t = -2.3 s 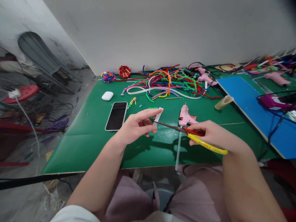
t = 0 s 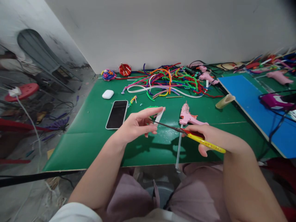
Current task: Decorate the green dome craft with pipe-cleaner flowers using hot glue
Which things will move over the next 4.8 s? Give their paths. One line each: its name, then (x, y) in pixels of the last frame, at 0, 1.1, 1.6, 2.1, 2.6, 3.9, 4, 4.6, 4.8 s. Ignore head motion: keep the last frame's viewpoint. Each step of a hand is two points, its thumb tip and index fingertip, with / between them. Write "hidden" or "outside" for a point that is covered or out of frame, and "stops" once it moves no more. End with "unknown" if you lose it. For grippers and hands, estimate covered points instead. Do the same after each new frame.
short white strip: (159, 116) (159, 116) (160, 116) (159, 117) (159, 117) (159, 120) stops
left hand: (159, 129)/(163, 109) (159, 129)/(163, 108) (159, 130)/(163, 108) (159, 129)/(159, 101) (160, 131)/(162, 109) (161, 132)/(166, 110) stops
right hand: (193, 154)/(183, 135) (191, 155)/(184, 137) (189, 148)/(184, 139) (189, 141)/(185, 139) (190, 141)/(185, 139) (189, 143)/(185, 141) (189, 143)/(185, 141) (190, 143)/(188, 143) (190, 143)/(189, 143)

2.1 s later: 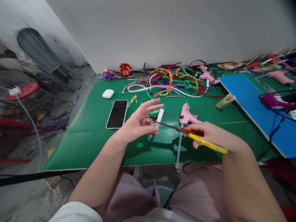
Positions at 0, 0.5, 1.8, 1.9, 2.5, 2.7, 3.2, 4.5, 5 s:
scissors with yellow and red handles: (186, 132) (186, 132) (186, 132) (186, 132) (187, 133) (187, 133) (194, 131) (190, 121) (195, 117)
short white strip: (160, 116) (160, 117) (159, 119) (159, 119) (159, 121) (159, 122) (144, 108) (135, 101) (136, 100)
left hand: (160, 128)/(159, 100) (160, 130)/(163, 108) (161, 131)/(167, 109) (161, 131)/(167, 109) (161, 132)/(167, 111) (161, 132)/(167, 110) (147, 118)/(148, 97) (136, 101)/(133, 102) (135, 99)/(134, 99)
right hand: (190, 140)/(185, 139) (190, 141)/(185, 139) (190, 142)/(186, 140) (190, 143)/(186, 140) (191, 142)/(188, 142) (190, 142)/(189, 143) (199, 144)/(193, 138) (192, 132)/(187, 127) (195, 127)/(189, 123)

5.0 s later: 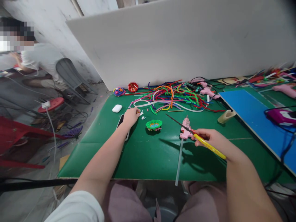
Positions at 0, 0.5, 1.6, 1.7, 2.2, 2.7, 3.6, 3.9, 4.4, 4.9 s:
scissors with yellow and red handles: (192, 133) (192, 132) (192, 131) (192, 131) (193, 131) (193, 132) (198, 129) (184, 126) (189, 123) (191, 122)
short white strip: (141, 114) (142, 113) (141, 112) (141, 113) (141, 113) (141, 112) (147, 110) (163, 133) (169, 129) (171, 129)
smartphone in white case: (120, 124) (120, 124) (120, 124) (120, 124) (120, 124) (120, 124) (120, 124) (120, 124) (124, 124) (115, 127)
left hand: (140, 113)/(139, 113) (141, 115)/(141, 116) (140, 112)/(139, 107) (140, 112)/(140, 107) (140, 111)/(140, 107) (140, 112)/(140, 108) (146, 109)/(144, 106) (164, 131)/(160, 130) (128, 128)/(120, 118) (142, 119)/(140, 109)
right hand: (192, 143)/(188, 138) (192, 140)/(190, 138) (192, 141)/(194, 140) (192, 142)/(194, 139) (191, 141)/(193, 140) (191, 140)/(192, 140) (186, 135)/(192, 131) (166, 132)/(175, 132) (171, 127)/(180, 128) (173, 126)/(182, 127)

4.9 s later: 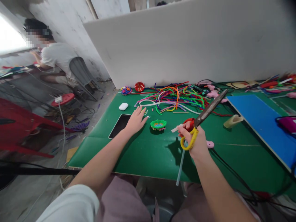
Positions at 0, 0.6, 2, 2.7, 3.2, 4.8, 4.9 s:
scissors with yellow and red handles: (196, 124) (195, 124) (236, 120) outside outside outside outside
short white strip: (175, 129) (176, 129) (202, 123) outside outside (236, 126) (240, 125)
long white strip: (165, 103) (165, 103) (165, 103) (165, 103) (172, 88) (185, 105) (182, 103)
left hand: (148, 118)/(146, 109) (148, 113)/(149, 111) (159, 103)/(159, 101) (207, 111)/(205, 112) (198, 94)/(200, 95) (182, 92)/(186, 91) (180, 89)/(184, 87)
right hand: (178, 126)/(187, 128) (178, 126)/(187, 128) (208, 120)/(218, 124) outside outside (246, 123)/(264, 129) (252, 123)/(270, 129)

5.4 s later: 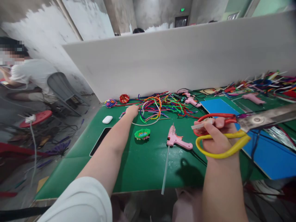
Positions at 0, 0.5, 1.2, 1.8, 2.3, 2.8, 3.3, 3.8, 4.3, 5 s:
scissors with yellow and red handles: (243, 125) (238, 125) (241, 125) (174, 128) (148, 142) (150, 143) (151, 138) (151, 138) (152, 137) (152, 141)
short white strip: (198, 126) (195, 127) (198, 126) (158, 145) (144, 153) (141, 146) (143, 149) (143, 151) (143, 150) (132, 173)
long white strip: (143, 114) (143, 113) (136, 91) (138, 122) (132, 128) (129, 132) (130, 131) (131, 131) (131, 131) (127, 135)
left hand: (141, 111)/(140, 108) (140, 112)/(138, 109) (125, 54)/(128, 53) (147, 138)/(148, 132) (143, 150)/(148, 139) (144, 155)/(145, 133) (144, 148)/(141, 131) (144, 151)/(142, 133) (143, 152)/(142, 134) (134, 170)/(131, 146)
right hand: (204, 123)/(216, 127) (202, 122)/(214, 126) (204, 122)/(216, 126) (159, 139)/(168, 136) (145, 149)/(148, 146) (143, 150)/(146, 145) (144, 146)/(148, 141) (143, 146)/(148, 141) (143, 147)/(148, 142) (143, 151)/(150, 148)

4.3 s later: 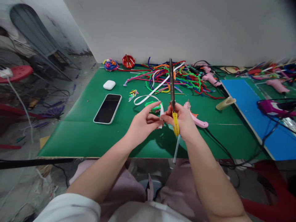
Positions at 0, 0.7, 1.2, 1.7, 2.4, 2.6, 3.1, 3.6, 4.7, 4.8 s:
scissors with yellow and red handles: (174, 109) (177, 113) (178, 181) (167, 177) (162, 175) (163, 175) (163, 175) (164, 174) (167, 170) (168, 167)
short white strip: (161, 122) (148, 143) (129, 179) (129, 180) (130, 177) (130, 177) (131, 177) (131, 178) (131, 175) (131, 173)
long white strip: (146, 99) (139, 104) (133, 108) (135, 108) (134, 108) (135, 108) (135, 108) (136, 107) (139, 101) (139, 101)
left hand: (162, 124)/(160, 103) (153, 140)/(144, 117) (132, 174)/(121, 144) (131, 181)/(130, 146) (132, 179)/(134, 145) (133, 179)/(135, 146) (133, 179)/(135, 146) (133, 180)/(136, 147) (134, 177)/(139, 151) (134, 175)/(138, 150)
right hand: (162, 118)/(168, 114) (166, 122)/(170, 120) (177, 202)/(183, 192) (164, 194)/(176, 193) (159, 191)/(173, 191) (159, 190)/(173, 192) (159, 190)/(174, 191) (161, 190)/(175, 191) (167, 185)/(179, 185) (165, 183)/(175, 180)

